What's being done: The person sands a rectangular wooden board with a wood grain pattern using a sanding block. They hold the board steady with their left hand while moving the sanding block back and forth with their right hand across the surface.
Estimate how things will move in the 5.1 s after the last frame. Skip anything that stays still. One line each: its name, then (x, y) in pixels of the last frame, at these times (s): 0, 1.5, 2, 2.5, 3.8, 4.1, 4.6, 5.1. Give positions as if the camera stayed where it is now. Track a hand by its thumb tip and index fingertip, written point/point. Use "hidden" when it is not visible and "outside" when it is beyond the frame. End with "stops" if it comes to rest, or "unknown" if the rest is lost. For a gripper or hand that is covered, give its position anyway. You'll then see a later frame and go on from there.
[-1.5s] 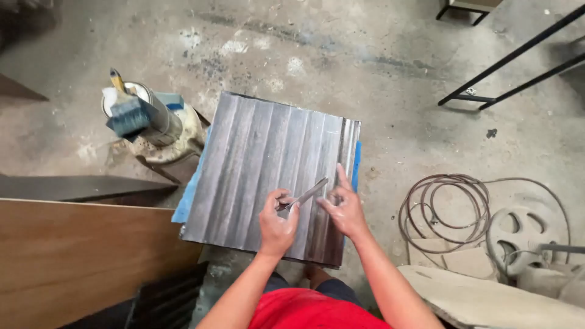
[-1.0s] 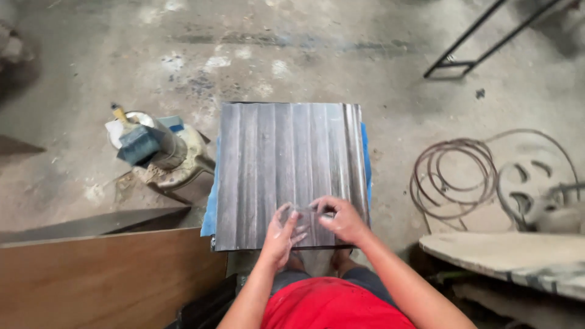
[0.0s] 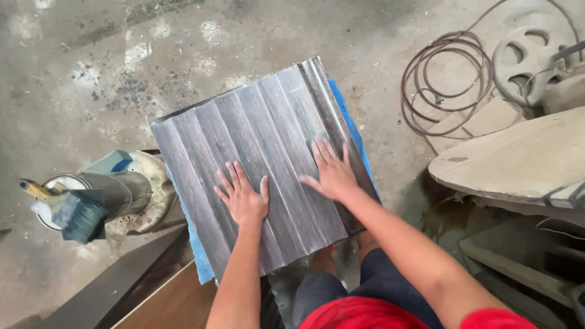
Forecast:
gray folded sandpaper pad: (320, 146) (320, 152) (321, 152) (307, 122) (298, 104) (307, 125) (297, 108) (304, 116)
right hand: (300, 181)/(313, 144) (296, 184)/(311, 151) (300, 184)/(315, 151) (283, 151)/(301, 120) (270, 131)/(289, 103) (280, 155)/(300, 122) (270, 135)/(290, 104) (275, 141)/(296, 112)

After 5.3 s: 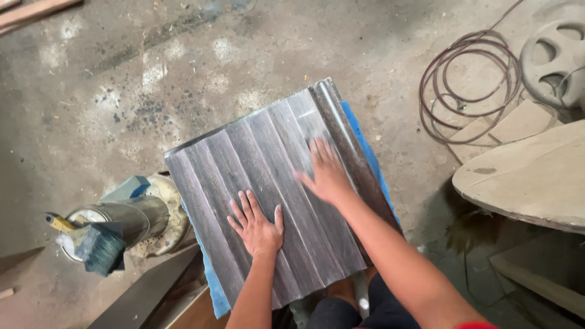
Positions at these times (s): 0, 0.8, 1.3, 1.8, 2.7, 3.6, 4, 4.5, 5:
gray folded sandpaper pad: (319, 147) (305, 116) (312, 132) (306, 117) (293, 97) (297, 110) (305, 137) (292, 103) (298, 113)
right hand: (293, 176)/(312, 144) (279, 146)/(298, 115) (289, 165)/(306, 132) (281, 150)/(301, 118) (268, 131)/(288, 98) (274, 141)/(291, 108) (291, 163)/(299, 133) (289, 127)/(286, 100) (295, 137)/(293, 110)

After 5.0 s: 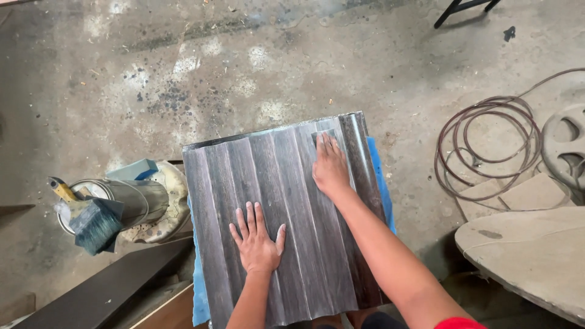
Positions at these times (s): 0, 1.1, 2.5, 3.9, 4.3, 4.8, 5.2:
gray folded sandpaper pad: (324, 140) (323, 132) (329, 135) (328, 131) (326, 127) (329, 134) (328, 129)
right hand: (315, 162)/(319, 136) (312, 154)/(317, 126) (301, 166)/(324, 130) (306, 152)/(327, 123) (304, 150)/(327, 121) (311, 160)/(329, 132) (309, 152)/(327, 125)

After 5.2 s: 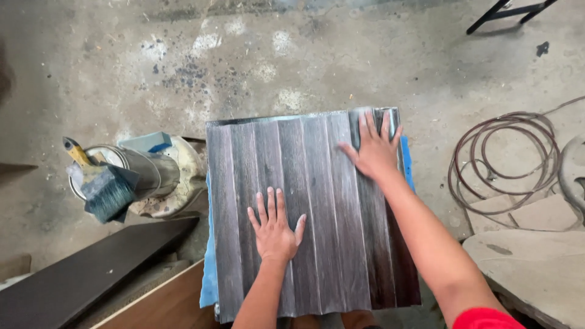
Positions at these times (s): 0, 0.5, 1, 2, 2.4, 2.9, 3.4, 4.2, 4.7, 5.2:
gray folded sandpaper pad: (363, 121) (366, 140) (364, 160) (376, 230) (378, 252) (378, 276) (379, 283) (369, 205) (375, 222) (376, 223)
left hand: (305, 217)/(280, 191) (306, 219)/(279, 192) (305, 219)/(279, 193) (306, 218)/(278, 192) (305, 218)/(278, 191) (306, 218)/(279, 191) (307, 219)/(279, 192) (308, 221)/(279, 192) (306, 236)/(281, 201) (305, 237)/(282, 203)
right hand: (341, 143)/(361, 117) (343, 166)/(363, 136) (337, 185)/(357, 156) (348, 262)/(367, 227) (347, 284)/(369, 248) (344, 304)/(369, 275) (347, 316)/(372, 281) (335, 231)/(362, 202) (341, 248)/(366, 216) (344, 256)/(368, 221)

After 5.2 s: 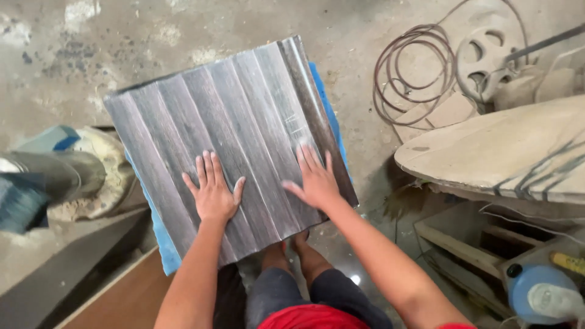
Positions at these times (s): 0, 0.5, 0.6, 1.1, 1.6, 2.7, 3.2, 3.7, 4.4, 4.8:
gray folded sandpaper pad: (304, 149) (307, 153) (297, 131) (298, 136) (298, 129) (310, 160) (305, 155) (297, 137) (322, 191) (314, 165)
right hand: (284, 186)/(298, 149) (289, 189)/(299, 154) (281, 167)/(291, 132) (282, 171)/(293, 136) (279, 165)/(292, 130) (294, 199)/(304, 162) (285, 194)/(299, 156) (274, 172)/(294, 135) (298, 232)/(315, 194) (289, 203)/(307, 166)

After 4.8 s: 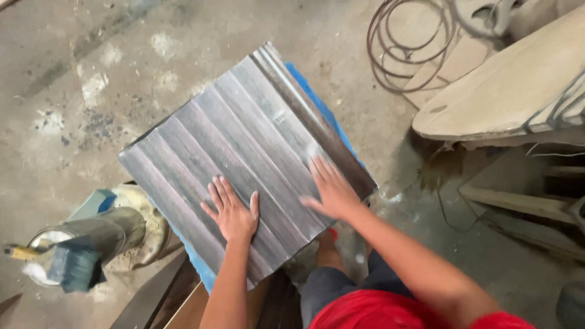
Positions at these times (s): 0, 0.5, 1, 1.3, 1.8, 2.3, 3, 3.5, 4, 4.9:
gray folded sandpaper pad: (316, 159) (306, 148) (289, 133) (344, 216) (280, 192) (321, 190) (381, 87) (366, 12) outside (342, 186)
left hand: (257, 195)/(223, 180) (257, 192)/(223, 178) (256, 192)/(222, 178) (268, 197)/(233, 179) (281, 207)/(256, 197) (317, 199)/(308, 196) (376, 185)/(353, 183) (344, 120)/(304, 139) (328, 102)/(293, 118) (349, 207)/(336, 201)
right hand: (303, 203)/(310, 163) (292, 187)/(299, 148) (279, 162)/(283, 132) (356, 226)/(342, 212) (323, 190)/(331, 188) (333, 178)/(320, 157) (389, 93)/(386, 91) (371, 16)/(373, 11) outside (338, 161)/(336, 175)

